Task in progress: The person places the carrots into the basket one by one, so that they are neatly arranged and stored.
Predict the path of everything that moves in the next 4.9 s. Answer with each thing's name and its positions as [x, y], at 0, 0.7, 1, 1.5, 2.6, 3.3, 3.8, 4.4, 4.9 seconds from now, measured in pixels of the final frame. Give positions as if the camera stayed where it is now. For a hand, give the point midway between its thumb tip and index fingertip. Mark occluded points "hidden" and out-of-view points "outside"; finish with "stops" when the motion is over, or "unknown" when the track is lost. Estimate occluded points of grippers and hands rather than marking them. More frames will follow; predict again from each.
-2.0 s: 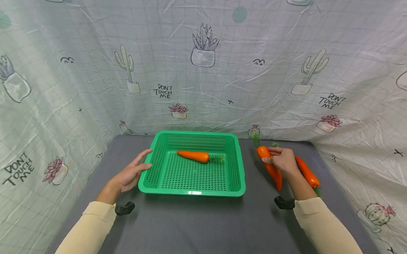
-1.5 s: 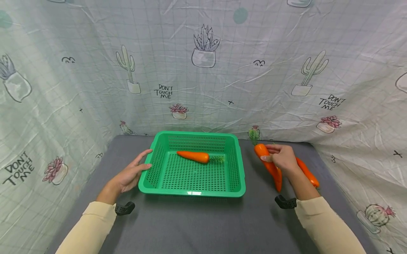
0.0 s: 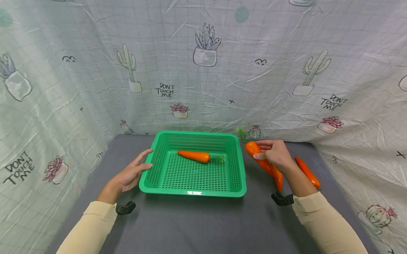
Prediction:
orange toy carrot with green leaves: [261, 158] [256, 157] [255, 157] [250, 157] [239, 157] [232, 157] [230, 157] [225, 156] [222, 155]
right hand: [253, 150] [249, 150] [248, 150] [242, 150] [230, 151] [224, 151] [220, 151] [216, 151] [213, 151]

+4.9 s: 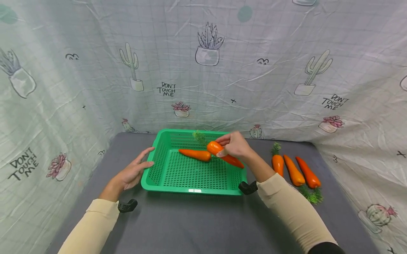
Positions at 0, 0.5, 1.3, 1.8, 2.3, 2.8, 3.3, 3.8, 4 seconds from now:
orange toy carrot with green leaves: [224, 154] [220, 153] [216, 153] [212, 151] [210, 151] [205, 152] [202, 152] [199, 154] [198, 154]
right hand: [214, 150] [212, 149] [207, 149] [203, 148] [200, 148] [196, 149] [192, 149] [190, 152] [189, 153]

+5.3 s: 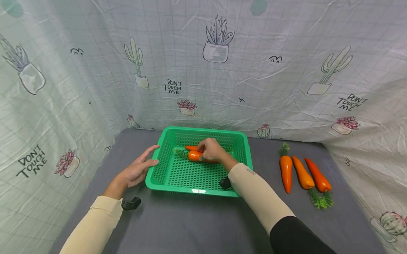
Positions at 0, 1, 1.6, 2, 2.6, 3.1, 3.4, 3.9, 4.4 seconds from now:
right hand: [196, 156] [204, 147] [211, 145] [215, 143] [220, 143] [225, 141] [228, 140] [232, 139] [236, 139]

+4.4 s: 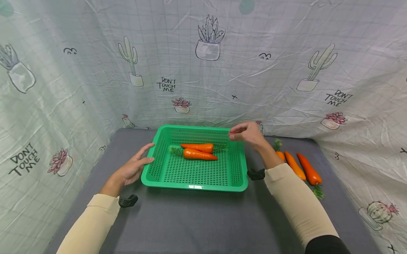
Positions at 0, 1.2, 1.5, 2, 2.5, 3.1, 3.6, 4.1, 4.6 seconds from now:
right hand: [229, 135] [243, 137] [246, 138] [252, 139] [259, 141] [270, 145] [278, 151] [282, 156] [283, 157]

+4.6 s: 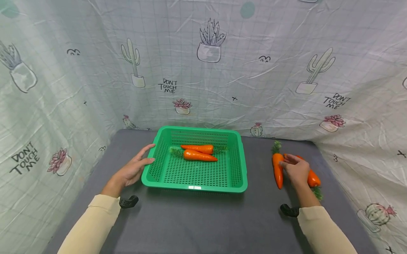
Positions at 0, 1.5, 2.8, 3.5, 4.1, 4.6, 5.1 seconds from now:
orange toy carrot with green leaves: [278, 169] [276, 168] [274, 166] [271, 163] [269, 161] [265, 160] [262, 158]
right hand: [282, 158] [274, 161] [271, 157] [269, 155] [265, 153] [261, 152] [258, 150]

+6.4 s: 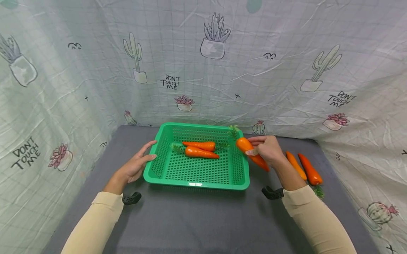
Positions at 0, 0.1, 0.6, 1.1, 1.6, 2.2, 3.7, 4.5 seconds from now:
orange toy carrot with green leaves: [252, 153] [251, 153] [247, 153] [242, 152] [236, 152] [230, 151] [216, 152] [210, 152]
right hand: [246, 147] [245, 147] [241, 147] [235, 147] [229, 148] [222, 147] [207, 150] [201, 149]

